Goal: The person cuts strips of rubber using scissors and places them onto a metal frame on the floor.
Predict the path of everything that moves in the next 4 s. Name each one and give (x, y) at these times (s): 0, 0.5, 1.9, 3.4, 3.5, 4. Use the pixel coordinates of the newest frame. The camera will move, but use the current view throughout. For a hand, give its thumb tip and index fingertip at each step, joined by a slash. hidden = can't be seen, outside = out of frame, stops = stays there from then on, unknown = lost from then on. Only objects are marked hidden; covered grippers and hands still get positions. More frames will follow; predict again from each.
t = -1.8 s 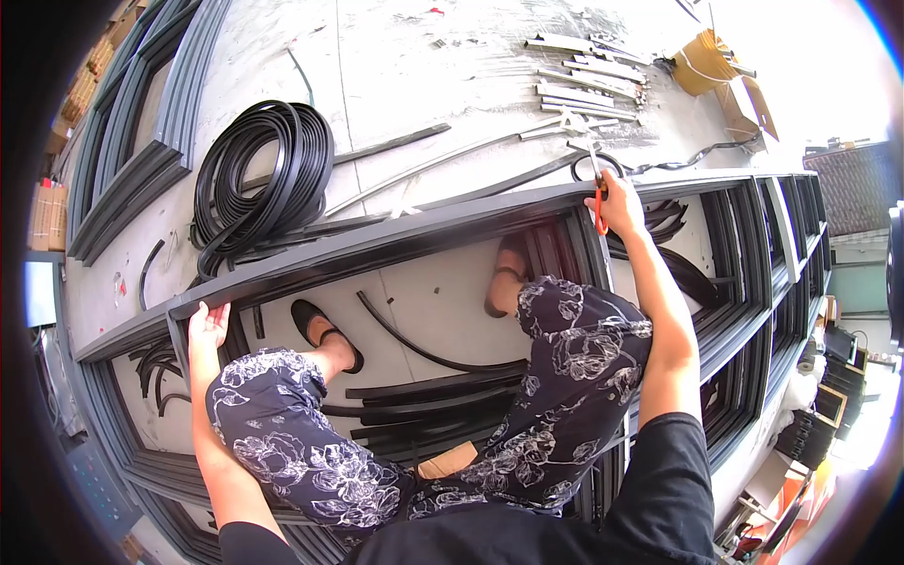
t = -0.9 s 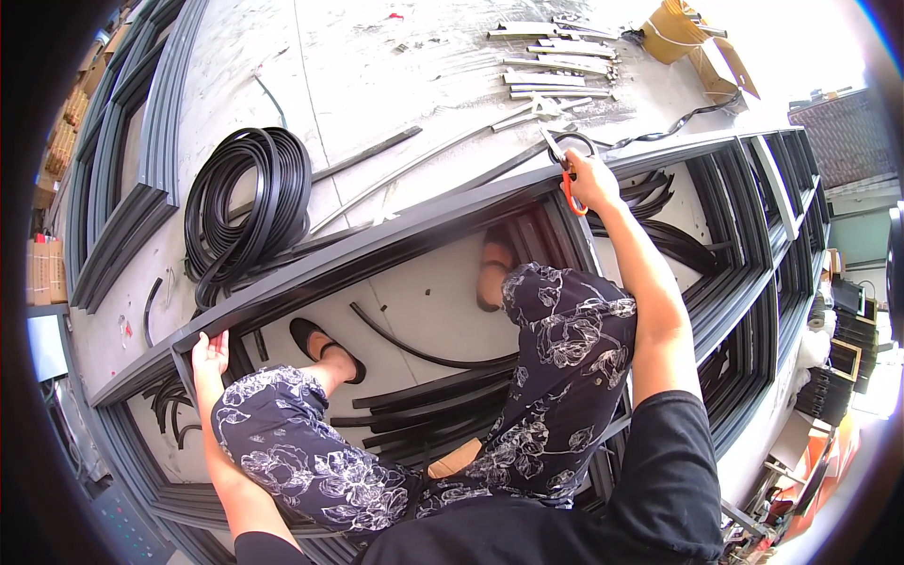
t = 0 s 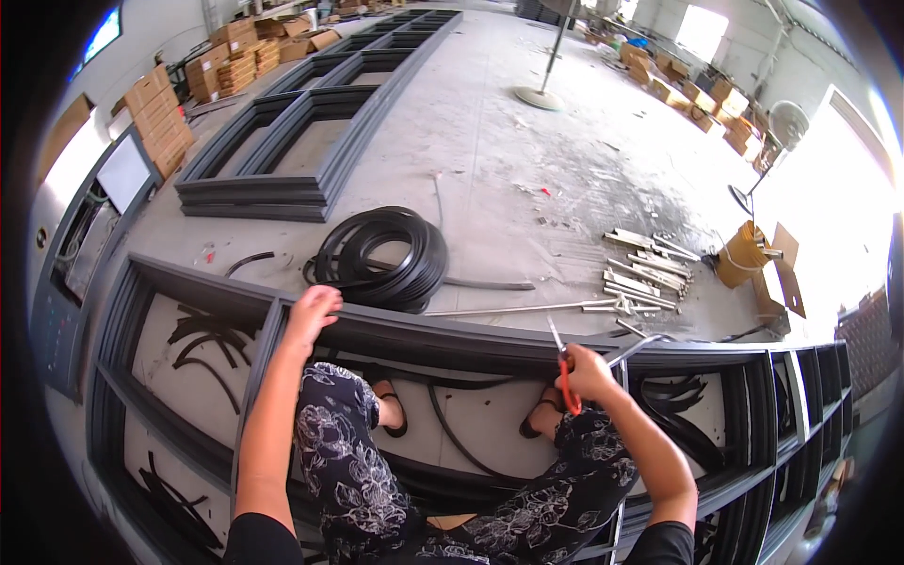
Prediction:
orange-handled scissors: (565, 364) (444, 420) (470, 486) (477, 496) (480, 494) (546, 400)
long black rubber strip: (473, 381) (423, 440) (460, 413) (509, 403) (512, 402) (482, 429)
cut black rubber piece: hidden hidden (380, 376) (435, 467) (444, 469) (465, 457)
left hand: (333, 294)/(337, 296) (421, 420)/(428, 435) (423, 441)/(427, 450) (472, 422)/(471, 428) (469, 417)/(469, 425) (429, 462)/(457, 456)
right hand: (556, 386)/(565, 363) (439, 445)/(438, 426) (458, 500)/(460, 492) (464, 507)/(487, 499) (466, 506)/(489, 497) (521, 423)/(546, 388)

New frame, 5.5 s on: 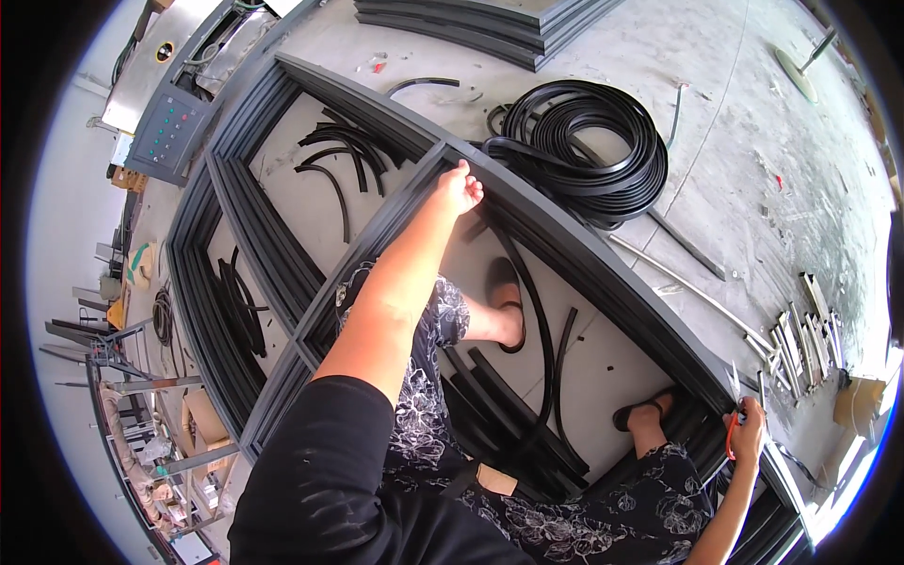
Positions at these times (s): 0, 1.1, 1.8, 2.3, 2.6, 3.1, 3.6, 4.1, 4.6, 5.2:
orange-handled scissors: (736, 412) (763, 420) (751, 420) (749, 419) (749, 418) (746, 429) (574, 448) (588, 458) (607, 451) (545, 472)
long black rubber strip: (607, 290) (649, 329) (643, 326) (604, 299) (642, 325) (638, 328) (627, 494) (653, 489) (580, 440) (605, 425)
left hand: (464, 158)/(467, 172) (431, 146)/(435, 162) (431, 142)/(433, 160) (427, 139)/(432, 158) (429, 140)/(431, 158) (442, 143)/(445, 159) (576, 405)/(599, 376) (562, 471)/(579, 453) (551, 441)/(549, 442) (546, 425)/(543, 431)
right hand: (728, 422)/(744, 409) (756, 425)/(765, 420) (749, 422)/(756, 418) unknown

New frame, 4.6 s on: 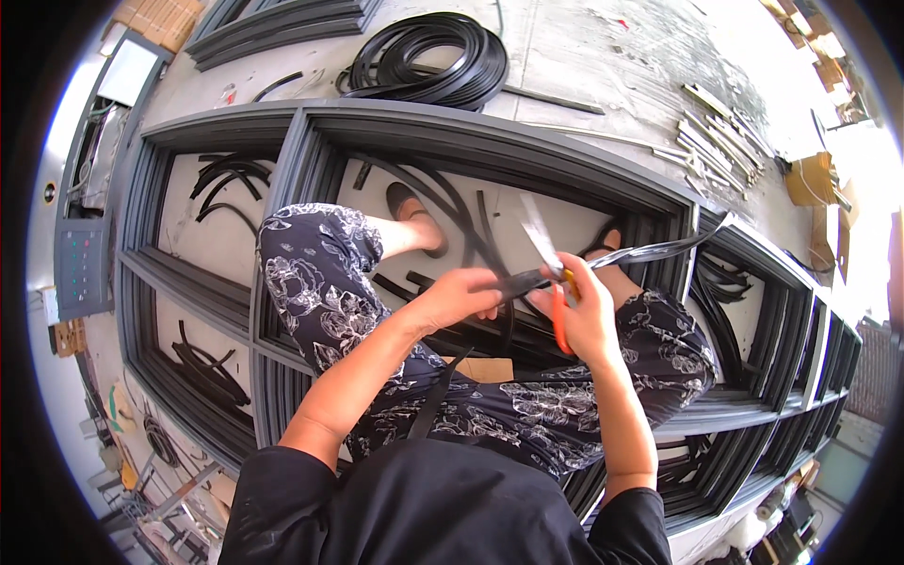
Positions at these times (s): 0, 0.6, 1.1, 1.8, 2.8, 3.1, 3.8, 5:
orange-handled scissors: (557, 275) (517, 337) (516, 336) (524, 352) (613, 235) (596, 212) (576, 250) (734, 273)
long black rubber strip: (525, 281) (542, 258) (547, 263) (591, 254) (509, 298) (451, 208) (452, 224) (530, 173)
cut black rubber piece: hidden (440, 206) (443, 208) (473, 285) (487, 259) stops
left hand: (501, 299)/(501, 304) (486, 286)/(489, 296) (486, 292)/(488, 300) (543, 295)/(535, 294) (369, 415)/(387, 440) (247, 225)/(281, 200) (353, 168)/(376, 175) (371, 130)/(378, 134)
right hand: (534, 301)/(552, 271) (498, 342)/(501, 335) (497, 337)/(506, 346) (507, 366)/(531, 359) (604, 237)/(620, 217) (592, 221)/(601, 199) (578, 259)/(578, 236) (741, 274)/(742, 265)

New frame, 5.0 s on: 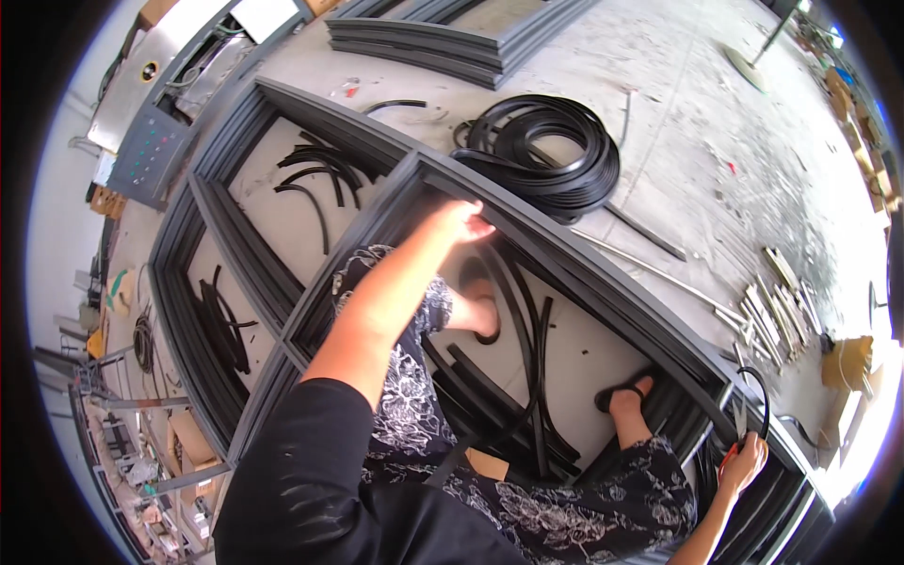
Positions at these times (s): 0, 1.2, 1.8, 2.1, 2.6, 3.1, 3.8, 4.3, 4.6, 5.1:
orange-handled scissors: (737, 444) (737, 416) (742, 401) (733, 388) (731, 389) (732, 386) (731, 382) (647, 415) (623, 447) (620, 420)
long black rubber strip: (600, 304) (587, 286) (618, 314) (609, 307) (606, 304) (608, 304) (609, 303) (606, 392) (593, 445) (583, 426)
left hand: (472, 198)/(477, 204) (453, 184)/(462, 189) (417, 175)/(426, 181) (412, 173)/(421, 180) (411, 170)/(419, 178) (412, 172)/(421, 180) (416, 172)/(425, 180) (575, 363)/(581, 349) (584, 450)/(587, 435) (565, 432)/(558, 437)
right hand: (743, 445)/(748, 439) (742, 419)/(748, 410) (726, 408)/(741, 402) (728, 393)/(736, 391) (719, 390)/(732, 392) (724, 388)/(734, 390) (730, 390)/(733, 386) (633, 431)/(648, 411) (598, 466)/(612, 444) (593, 436)/(618, 412)

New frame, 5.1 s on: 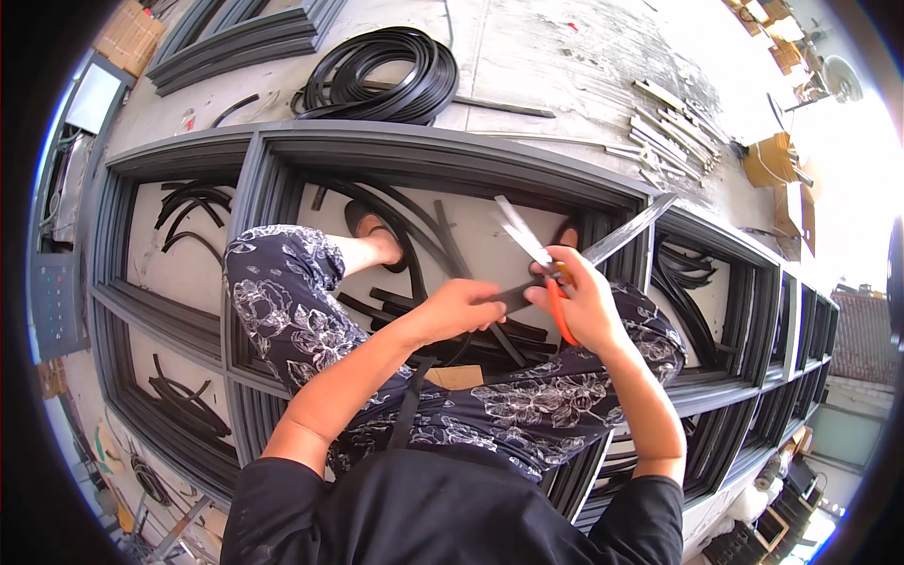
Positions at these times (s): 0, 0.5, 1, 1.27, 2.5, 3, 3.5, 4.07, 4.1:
orange-handled scissors: (551, 271) (500, 353) (499, 347) (499, 352) (572, 244) (589, 260) (640, 226) (544, 168) (540, 164)
long black rubber strip: (517, 294) (520, 263) (518, 268) (522, 268) (414, 334) (422, 219) (426, 186) (359, 162) (356, 162)
cut black rubber piece: hidden (407, 262) (406, 263) (405, 264) (444, 269) stops
left hand: (502, 308)/(500, 319) (467, 301)/(469, 314) (468, 305)/(470, 319) (466, 308)/(465, 321) (186, 407)/(163, 357) (170, 213)/(217, 179) (282, 126)/(298, 135) (189, 186)/(199, 181) (185, 189)/(195, 183)
right hand: (532, 298)/(545, 264) (482, 366)/(486, 360) (479, 354)/(481, 349) (479, 361)/(489, 359) (545, 265)/(562, 234) (562, 277)/(584, 243) (625, 236)/(635, 221) (544, 189)/(546, 163) (540, 183)/(542, 157)

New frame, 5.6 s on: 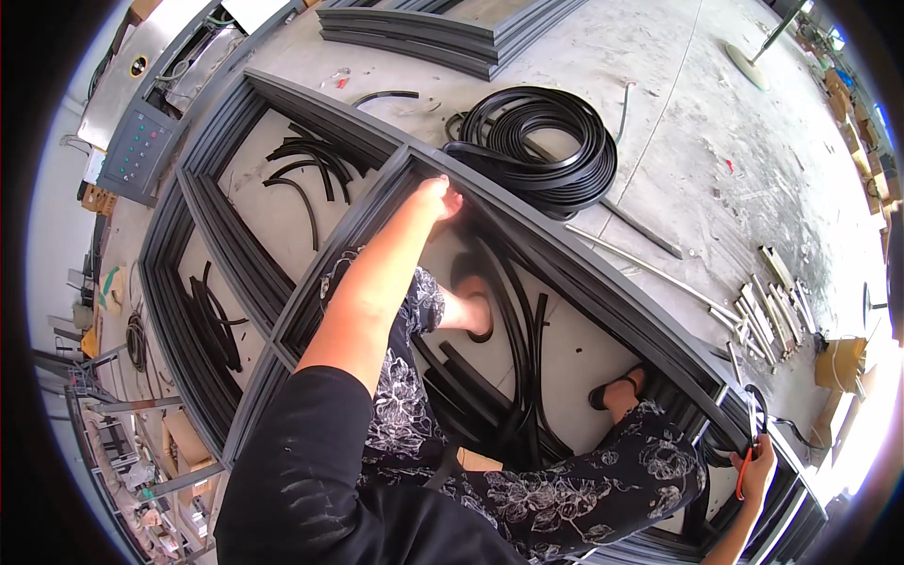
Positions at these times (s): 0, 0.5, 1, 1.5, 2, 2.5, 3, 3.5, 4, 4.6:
orange-handled scissors: (749, 446) (729, 406) (737, 417) (713, 413) (714, 405) (718, 398) (726, 388) stops
long black rubber strip: (600, 304) (578, 275) (587, 282) (572, 276) (565, 275) (585, 303) (598, 308) stops
left hand: (441, 173)/(448, 182) (428, 174)/(438, 177) (465, 179)/(466, 188) (428, 170)/(429, 175) (417, 171)/(419, 177) (390, 161)/(396, 161) (381, 151)/(389, 154) stops
right hand: (733, 459)/(754, 445) (715, 419)/(736, 404) (722, 427)/(744, 413) (704, 423)/(724, 406) (703, 417)/(722, 398) (711, 404)/(723, 399) (718, 390)/(729, 385) stops

